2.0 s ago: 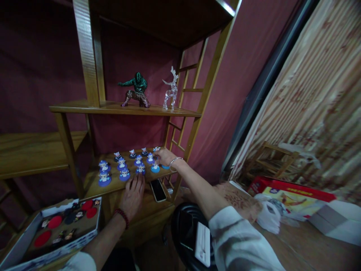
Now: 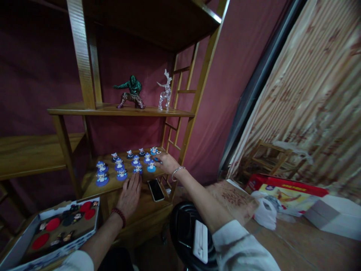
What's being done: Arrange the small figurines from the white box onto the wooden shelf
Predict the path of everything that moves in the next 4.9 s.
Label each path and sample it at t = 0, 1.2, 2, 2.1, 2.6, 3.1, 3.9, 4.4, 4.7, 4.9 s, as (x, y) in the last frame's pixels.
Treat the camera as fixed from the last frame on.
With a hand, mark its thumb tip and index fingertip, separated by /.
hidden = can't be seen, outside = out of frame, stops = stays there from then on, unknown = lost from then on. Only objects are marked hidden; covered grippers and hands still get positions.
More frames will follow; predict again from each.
left hand: (137, 191)/(141, 178) (99, 260)/(112, 238) outside/(57, 244) outside/(56, 245) outside/(58, 245) outside/(62, 244) unknown
right hand: (155, 164)/(152, 159) (106, 254)/(95, 254) (67, 262)/(66, 239) (67, 262)/(67, 240) (70, 261)/(69, 251) (77, 252)/(72, 247) (156, 161)/(153, 157) (156, 148)/(153, 144) (155, 151)/(152, 147) (155, 151)/(151, 148)

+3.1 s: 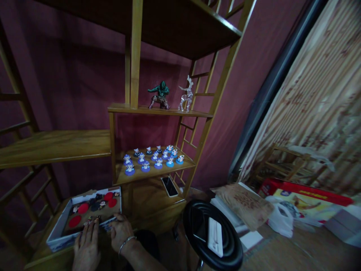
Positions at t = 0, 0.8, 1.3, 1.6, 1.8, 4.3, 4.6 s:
right hand: (113, 230)/(108, 225) (179, 156)/(176, 153) (174, 146)/(171, 142) (172, 149)/(168, 145) (172, 149)/(168, 146) (177, 155)/(171, 152) unknown

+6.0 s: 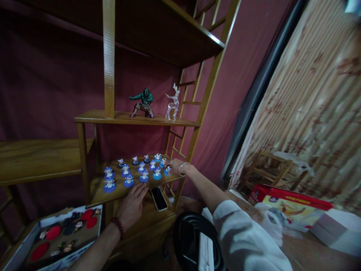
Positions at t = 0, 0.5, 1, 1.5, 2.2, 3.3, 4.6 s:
left hand: (137, 201)/(149, 189) (137, 202)/(149, 188) (137, 202)/(149, 189) (137, 203)/(149, 189) (137, 202)/(149, 189) (129, 221)/(139, 207) (54, 256)/(61, 248)
right hand: (170, 175)/(164, 168) (170, 177)/(163, 171) (171, 176)/(164, 169) (173, 172)/(168, 167) (170, 173)/(166, 172) (157, 191)/(153, 189) (64, 249)/(57, 250)

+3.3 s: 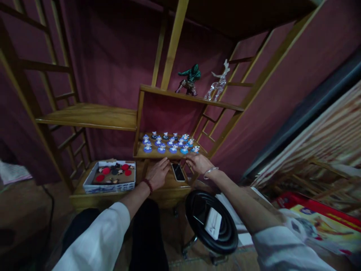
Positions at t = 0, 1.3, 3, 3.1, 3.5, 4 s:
black and red figurine: (115, 181) hidden hidden hidden (119, 174) (119, 174)
left hand: (163, 175)/(171, 169) (113, 182)/(115, 180) unknown
right hand: (187, 161)/(183, 159) (118, 181)/(114, 180) (117, 179)/(113, 178) (117, 179)/(114, 179) (119, 177)/(116, 173) (118, 176)/(117, 175)

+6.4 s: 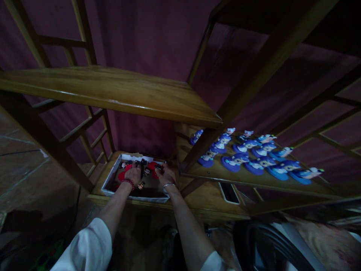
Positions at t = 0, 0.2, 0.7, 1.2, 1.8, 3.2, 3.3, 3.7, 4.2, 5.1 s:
black and red figurine: (160, 169) (158, 170) (151, 170) (151, 168) (151, 165) (143, 171) (140, 173) (135, 182) (140, 184) hidden
left hand: (139, 174)/(140, 169) (136, 174)/(138, 169) (137, 173)/(141, 174) (141, 171)/(143, 168) (138, 166)/(138, 163) (119, 169)/(130, 148) (117, 172)/(127, 149) (114, 178)/(125, 152) (116, 184)/(130, 157) unknown

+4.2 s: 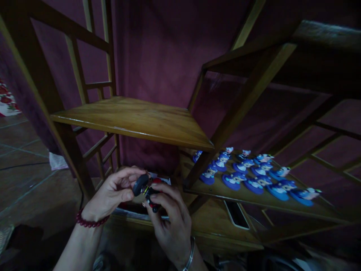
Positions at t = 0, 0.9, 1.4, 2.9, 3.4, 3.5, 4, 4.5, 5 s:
black and red figurine: (152, 196) hidden hidden hidden hidden hidden outside outside outside
round black base: (140, 184) hidden hidden hidden hidden hidden outside outside outside

